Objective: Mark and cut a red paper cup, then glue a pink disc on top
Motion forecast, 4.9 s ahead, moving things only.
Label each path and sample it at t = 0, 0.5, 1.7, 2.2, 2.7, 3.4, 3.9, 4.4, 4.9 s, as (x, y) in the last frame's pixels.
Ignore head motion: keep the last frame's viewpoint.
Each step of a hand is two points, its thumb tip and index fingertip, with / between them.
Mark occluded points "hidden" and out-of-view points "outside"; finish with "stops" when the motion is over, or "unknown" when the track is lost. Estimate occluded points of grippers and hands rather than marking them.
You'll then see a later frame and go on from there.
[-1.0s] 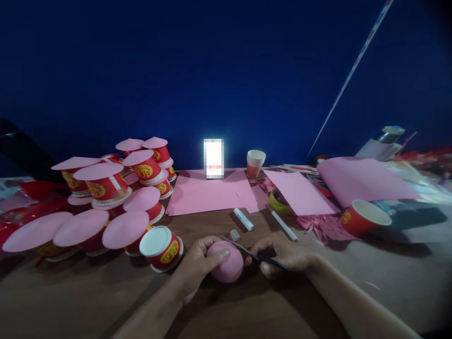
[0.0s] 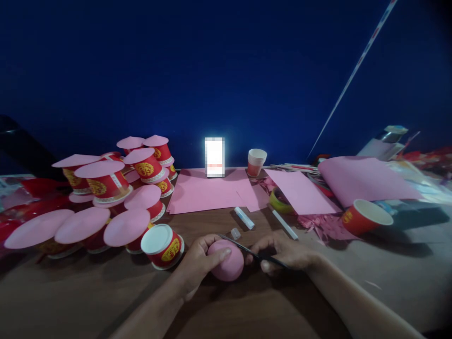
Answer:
black-handled scissors: (256, 255) (258, 252) (257, 256) (258, 257) (257, 258) (262, 246) (262, 239) (296, 262) (313, 268)
left hand: (233, 250)/(231, 248) (233, 249)/(230, 246) (236, 253)/(232, 251) (236, 255)/(234, 250) (236, 258)/(235, 254) (231, 249)/(230, 252) (231, 251)/(230, 249) (227, 248)/(225, 232) (226, 253)/(220, 231)
right hand: (262, 269)/(248, 265) (263, 266)/(249, 262) (264, 271)/(250, 267) (266, 271)/(251, 266) (265, 276)/(251, 269) (261, 254)/(258, 238) (261, 237)/(271, 235) (297, 262)/(299, 250) (312, 268)/(308, 245)

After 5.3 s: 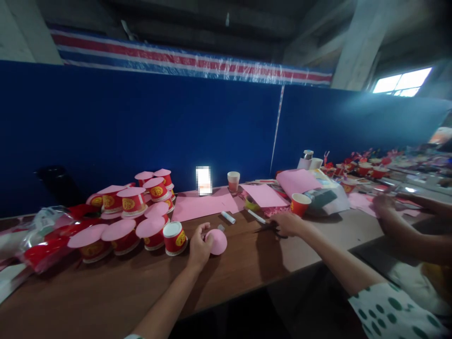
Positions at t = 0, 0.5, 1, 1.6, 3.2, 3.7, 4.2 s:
small clear glue cap: (221, 227) (221, 227) hidden hidden (240, 219) (243, 217) (243, 217)
left hand: (212, 234)/(209, 224) (213, 235)/(212, 226) (214, 233)/(213, 226) (212, 235)/(213, 227) (218, 239)/(221, 231) stops
right hand: (278, 238)/(271, 225) (252, 223)/(250, 219) unknown

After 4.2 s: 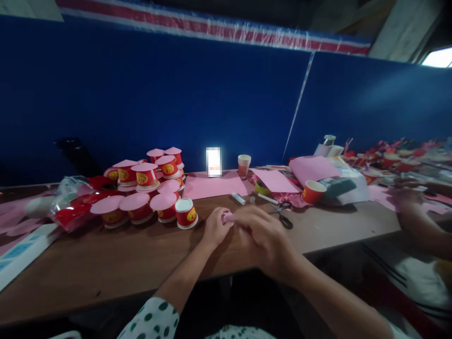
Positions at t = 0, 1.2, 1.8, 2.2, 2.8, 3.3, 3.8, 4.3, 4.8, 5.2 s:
pink paper disc: (227, 218) (242, 205) stops
red paper cup with gold emblem: (186, 214) (186, 214) (195, 210) (213, 210) (210, 211) (211, 211) (211, 211) (210, 212) (214, 212) (216, 213)
white glue stick: (239, 199) (240, 200) (239, 199) (239, 199) (242, 199) (242, 193) (250, 192) (241, 217) (246, 203) (240, 205)
left hand: (228, 219)/(231, 214) (206, 206)/(184, 190) (208, 206)/(183, 192) (218, 211)/(204, 193) (222, 214)/(204, 195) (222, 215)/(206, 196) (221, 216)/(207, 197) (220, 214)/(205, 197) (220, 218)/(210, 198) (222, 220)/(213, 199)

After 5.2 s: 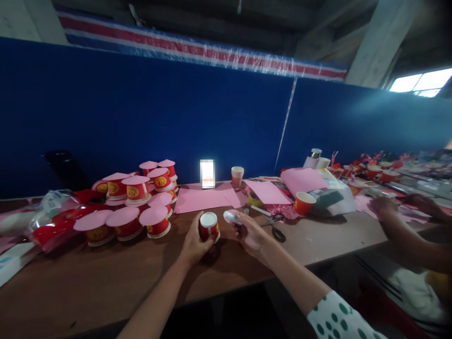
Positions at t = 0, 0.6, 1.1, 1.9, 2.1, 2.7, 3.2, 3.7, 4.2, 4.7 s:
right hand: (236, 215)/(232, 215) (233, 212)/(235, 214) (226, 215)/(227, 215) (224, 218)/(223, 217) (224, 218)/(223, 218) unknown

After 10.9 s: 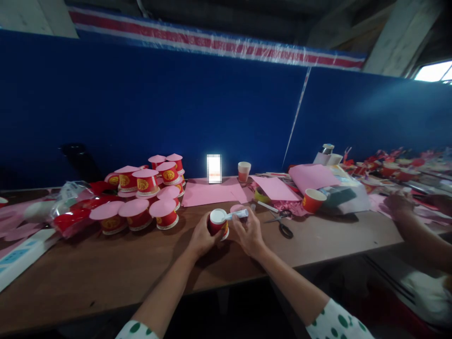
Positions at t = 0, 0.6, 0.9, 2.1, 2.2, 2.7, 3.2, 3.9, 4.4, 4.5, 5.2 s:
pink paper disc: (238, 210) (238, 210) (238, 210) (238, 210) (238, 210) (238, 210) (238, 210) (238, 210) (236, 212) (236, 211) (225, 206)
white glue stick: (237, 215) (238, 217) (236, 218) (237, 222) (236, 222) (237, 224) (251, 221) (254, 207) hidden hidden hidden
left hand: (225, 229)/(218, 213) (225, 229)/(219, 214) (225, 231)/(219, 214) (226, 231)/(219, 216) (226, 231)/(218, 216) (226, 230)/(217, 216) (223, 227)/(215, 212) (220, 226)/(213, 211) (217, 222)/(208, 206) (212, 217)/(204, 204) (222, 207)/(215, 205)
right hand: (235, 216)/(234, 213) (235, 219)/(236, 215) (232, 219)/(233, 217) (232, 224)/(234, 222) (232, 223)/(234, 221) (232, 225)/(233, 225) (250, 222)/(250, 218) (246, 213)/(244, 208) (237, 213)/(237, 214) (239, 211)/(238, 211) (231, 217)/(233, 199)

